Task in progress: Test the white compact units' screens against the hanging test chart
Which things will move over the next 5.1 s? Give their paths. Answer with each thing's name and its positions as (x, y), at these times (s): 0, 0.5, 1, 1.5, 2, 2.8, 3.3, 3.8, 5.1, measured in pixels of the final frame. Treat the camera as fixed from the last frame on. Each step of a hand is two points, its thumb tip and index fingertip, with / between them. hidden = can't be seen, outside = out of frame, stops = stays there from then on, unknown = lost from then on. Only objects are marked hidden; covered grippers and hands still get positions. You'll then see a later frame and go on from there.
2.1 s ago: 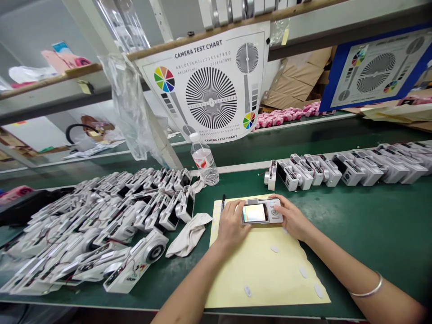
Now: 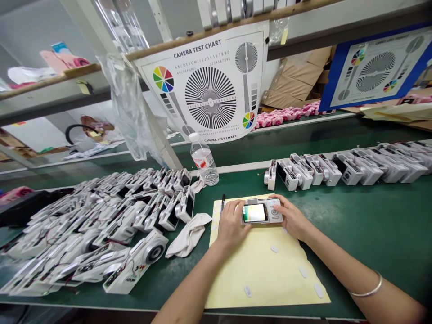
white compact camera with flip screen: (262, 212) (263, 211) (265, 214) (276, 213) (298, 280) hidden hidden (282, 268) hidden
left hand: (246, 222)/(247, 203) (252, 223)/(254, 200) (258, 196)/(258, 195) (224, 186)/(222, 184) (223, 189)/(221, 184) (227, 187)/(229, 181) unknown
right hand: (271, 205)/(269, 197) (272, 199)/(267, 196) (283, 193)/(271, 200) (308, 193)/(288, 194) (300, 217)/(283, 222) unknown

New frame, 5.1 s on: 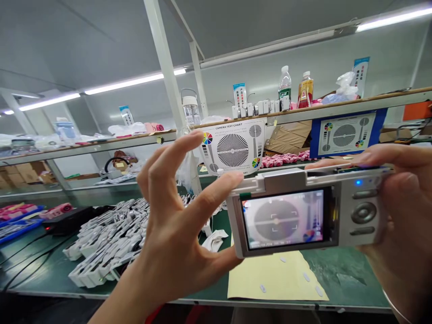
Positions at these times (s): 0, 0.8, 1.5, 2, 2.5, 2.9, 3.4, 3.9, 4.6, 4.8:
white compact camera with flip screen: (307, 214) (304, 213) (295, 214) (297, 215) (297, 216) (297, 217) (298, 217) (298, 216) (300, 218) (304, 225)
left hand: (249, 225)/(243, 182) (252, 229)/(243, 185) (245, 225)/(239, 191) (247, 228)/(244, 191) (247, 226)/(242, 190) (250, 230)/(247, 188) (249, 231)/(246, 186) (250, 228)/(245, 189) (247, 229)/(240, 192) (249, 233)/(241, 195)
right hand: (399, 172)/(366, 161) (390, 172)/(362, 157) (332, 195)/(322, 170) (330, 194)/(320, 175) (332, 192)/(323, 174) (340, 190)/(330, 167) (345, 194)/(343, 165) (339, 195)/(348, 165) unknown

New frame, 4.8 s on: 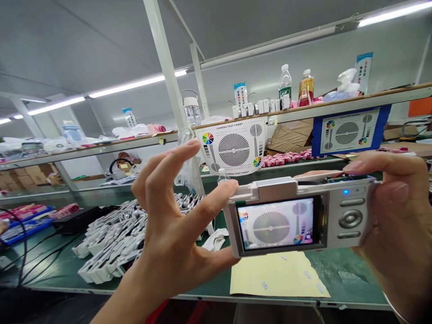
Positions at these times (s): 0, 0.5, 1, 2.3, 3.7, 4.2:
white compact camera with flip screen: (298, 219) (319, 237) (322, 238) (284, 205) (268, 226) (270, 226)
left hand: (248, 228)/(240, 192) (257, 247)/(248, 198) (259, 248)/(248, 200) (246, 216)/(246, 189) (256, 235)/(254, 219) (257, 235)/(254, 219)
right hand: (393, 179)/(360, 169) (429, 183)/(397, 176) (427, 184)/(406, 180) (319, 193)/(300, 170) (277, 222)/(273, 216) (276, 224)/(273, 216)

